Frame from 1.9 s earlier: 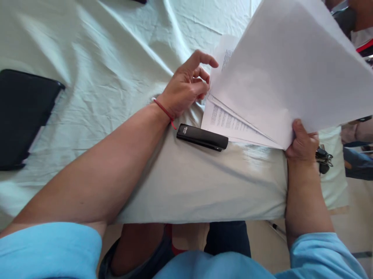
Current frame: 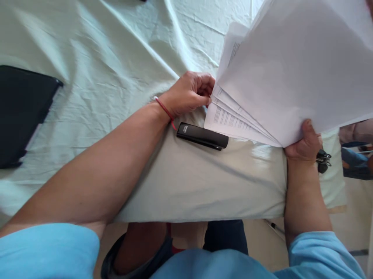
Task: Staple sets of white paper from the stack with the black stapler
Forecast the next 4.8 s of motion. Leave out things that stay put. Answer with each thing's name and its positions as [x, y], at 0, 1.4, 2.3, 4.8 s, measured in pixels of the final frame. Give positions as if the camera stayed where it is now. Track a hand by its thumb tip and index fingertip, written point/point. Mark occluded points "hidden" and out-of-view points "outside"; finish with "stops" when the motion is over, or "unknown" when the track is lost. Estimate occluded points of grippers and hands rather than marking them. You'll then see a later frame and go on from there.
stack of white paper sheets: [293, 70] [300, 64] [302, 61] [285, 82]
left hand: [224, 106]/[215, 94] [223, 96]/[214, 90] [209, 95]/[217, 88] [219, 112]/[218, 107]
right hand: [306, 123]/[310, 116] [302, 133]/[321, 109] [303, 128]/[316, 120] [286, 125]/[298, 121]

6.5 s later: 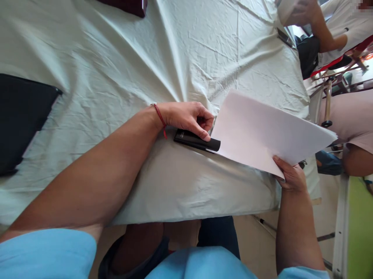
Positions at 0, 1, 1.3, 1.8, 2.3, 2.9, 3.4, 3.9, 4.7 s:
stack of white paper sheets: hidden [262, 92] [255, 102] [262, 111] [267, 78] [252, 92] [256, 92] [260, 92] [265, 90]
black stapler: [197, 141] [202, 152] stops
left hand: [208, 141]/[201, 134] [211, 89]/[207, 96] [211, 112]/[209, 110] [206, 115]/[201, 110] unknown

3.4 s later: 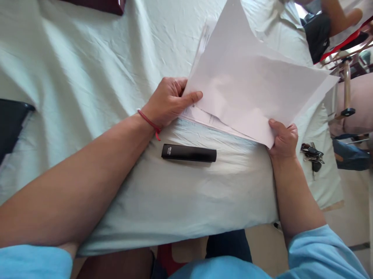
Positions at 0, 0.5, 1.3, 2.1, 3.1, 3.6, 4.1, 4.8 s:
stack of white paper sheets: [252, 81] [256, 80] [262, 78] [266, 77] [268, 64] [264, 75] [264, 105] [287, 137]
left hand: [212, 98]/[201, 97] [213, 118]/[206, 102] [207, 100]/[199, 100] [204, 88]/[197, 97] [209, 107]/[203, 101] [209, 120]/[204, 110] [210, 109]/[208, 103] [213, 128]/[208, 127]
right hand: [270, 119]/[278, 114] [274, 124]/[285, 115] [279, 124]/[286, 120] [281, 126]/[289, 120] [274, 125]/[290, 113] [272, 123]/[284, 115] unknown

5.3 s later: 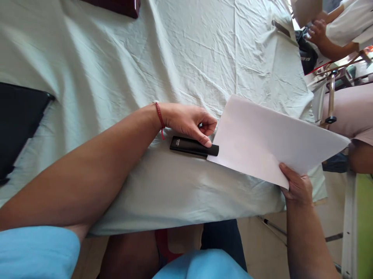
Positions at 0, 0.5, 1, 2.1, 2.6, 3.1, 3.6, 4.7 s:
stack of white paper sheets: [273, 142] [279, 132] [246, 86] [252, 85] [255, 82] [254, 84] [255, 80] [261, 75]
left hand: [211, 147]/[203, 136] [213, 146]/[204, 134] [212, 90]/[205, 93] [214, 94]/[203, 84] [212, 103]/[207, 81] [210, 78]/[205, 85] [212, 81]/[199, 86] [204, 97]/[204, 83]
right hand: [278, 163]/[285, 158] [286, 151]/[293, 149] [262, 116]/[266, 116] [269, 119]/[276, 118] [270, 119]/[277, 120] [271, 120]/[277, 122] [272, 118]/[276, 117] [270, 124]/[278, 117]

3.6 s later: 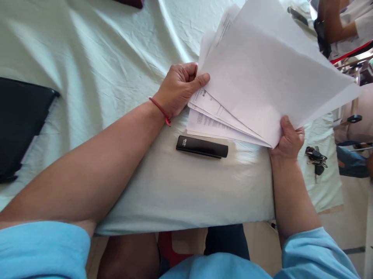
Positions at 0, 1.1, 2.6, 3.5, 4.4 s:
stack of white paper sheets: [268, 74] [276, 67] [274, 67] [272, 83] [284, 144]
left hand: [221, 74]/[206, 81] [211, 92]/[211, 77] [220, 106]/[216, 94] [220, 103]/[220, 96] [227, 120]/[221, 117]
right hand: [285, 116]/[289, 115] [284, 123]/[292, 115] [282, 122]/[291, 116] [275, 120]/[285, 118] [291, 166]/[299, 161]

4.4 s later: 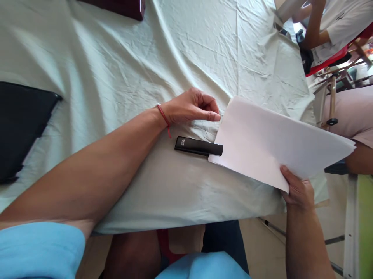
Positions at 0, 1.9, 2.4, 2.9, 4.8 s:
stack of white paper sheets: [274, 144] [252, 94] [258, 86] [261, 84] [258, 86]
left hand: [221, 123]/[216, 120] [216, 113]/[209, 96] [213, 112]/[205, 105] [215, 115]/[203, 107] unknown
right hand: [280, 165]/[288, 160] [269, 124]/[275, 123] [273, 123]/[278, 121] [277, 123]/[282, 121] [278, 125]/[283, 123]

